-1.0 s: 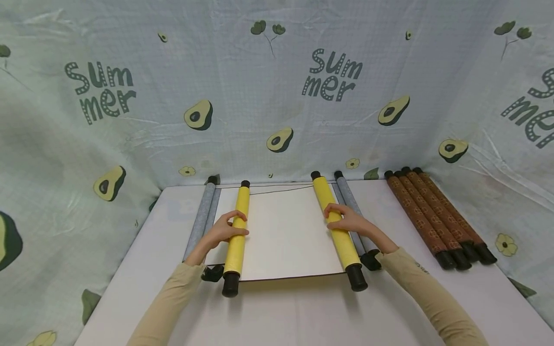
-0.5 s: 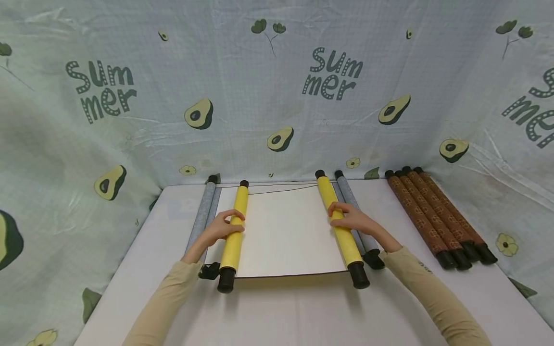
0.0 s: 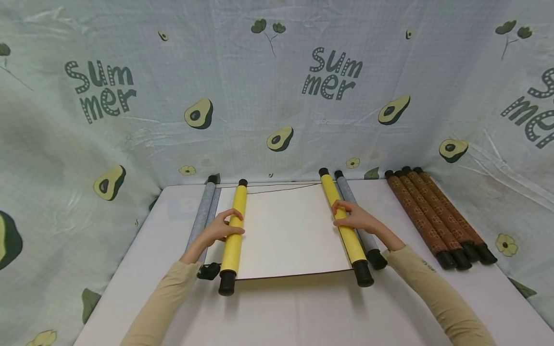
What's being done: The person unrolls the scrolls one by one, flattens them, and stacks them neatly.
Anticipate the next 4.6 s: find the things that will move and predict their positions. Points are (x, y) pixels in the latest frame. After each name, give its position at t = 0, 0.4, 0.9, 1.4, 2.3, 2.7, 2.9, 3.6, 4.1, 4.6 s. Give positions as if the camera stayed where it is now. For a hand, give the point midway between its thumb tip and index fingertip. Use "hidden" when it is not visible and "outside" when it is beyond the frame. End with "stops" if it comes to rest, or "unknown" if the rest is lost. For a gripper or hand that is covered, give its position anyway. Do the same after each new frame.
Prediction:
left hand: (239, 226) (238, 224) (235, 225) (233, 224) (228, 223) (227, 220) (227, 220) (225, 219) (224, 220) (221, 222)
right hand: (330, 218) (333, 218) (334, 218) (337, 217) (340, 215) (343, 214) (344, 214) (346, 212) (346, 215) (349, 216)

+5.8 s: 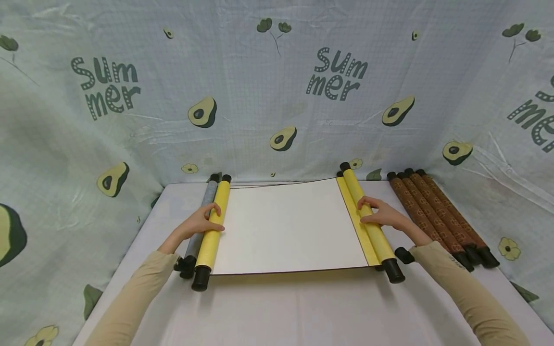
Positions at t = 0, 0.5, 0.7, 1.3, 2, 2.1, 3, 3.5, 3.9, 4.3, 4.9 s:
left hand: (219, 222) (219, 220) (220, 220) (218, 219) (216, 222) (216, 221) (215, 223) (211, 220) (209, 220) stops
right hand: (355, 214) (359, 214) (360, 214) (362, 213) (365, 213) (365, 213) (370, 214) stops

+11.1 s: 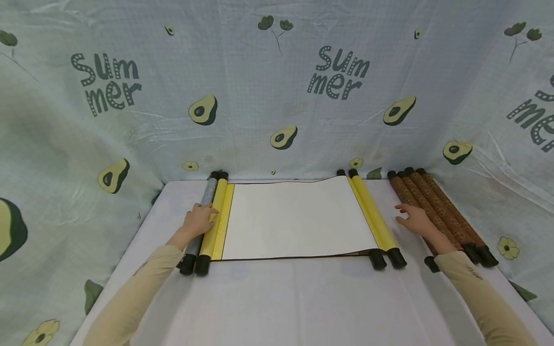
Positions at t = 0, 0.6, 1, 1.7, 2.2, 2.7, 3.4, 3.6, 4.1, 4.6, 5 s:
brown patterned scroll with black ends: (427, 216) (427, 216) (427, 216) (427, 216) (427, 216) (427, 216) (427, 217) (426, 217) (425, 216) (419, 211) (399, 205)
left hand: (213, 216) (219, 218) (234, 225) (250, 241) (253, 248) (255, 255) stops
right hand: (392, 213) (406, 213) (410, 215) (412, 216) (416, 218) (415, 219) (419, 223) (420, 223) (421, 220) (415, 213) (397, 210)

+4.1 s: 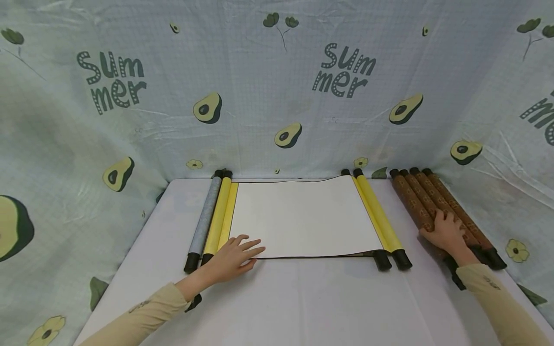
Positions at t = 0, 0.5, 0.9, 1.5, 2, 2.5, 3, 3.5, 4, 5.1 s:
brown patterned scroll with black ends: (431, 217) (426, 212) (405, 206) (372, 209) (344, 218) (322, 229) (312, 238) (310, 240) (311, 240) (309, 246)
right hand: (427, 222) (421, 215) (402, 211) (372, 212) (347, 223) (325, 235) (316, 243) (317, 246) (319, 249) (310, 248)

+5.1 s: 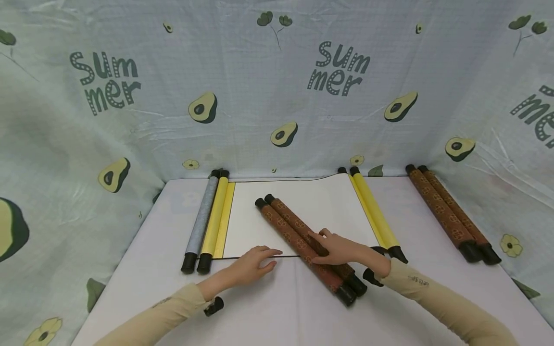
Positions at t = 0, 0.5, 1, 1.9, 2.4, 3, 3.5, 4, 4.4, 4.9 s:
brown patterned scroll with black ends: (306, 244) (305, 244) (305, 244) (305, 245) (299, 241) (295, 236) stops
left hand: (275, 258) (274, 246) (279, 243) (282, 239) (277, 227) (275, 218) (278, 215) (279, 220) (277, 220) (273, 215)
right hand: (306, 246) (304, 230) (302, 227) (301, 231) (299, 229) (297, 221) (295, 221) (294, 220) (297, 221) (304, 216)

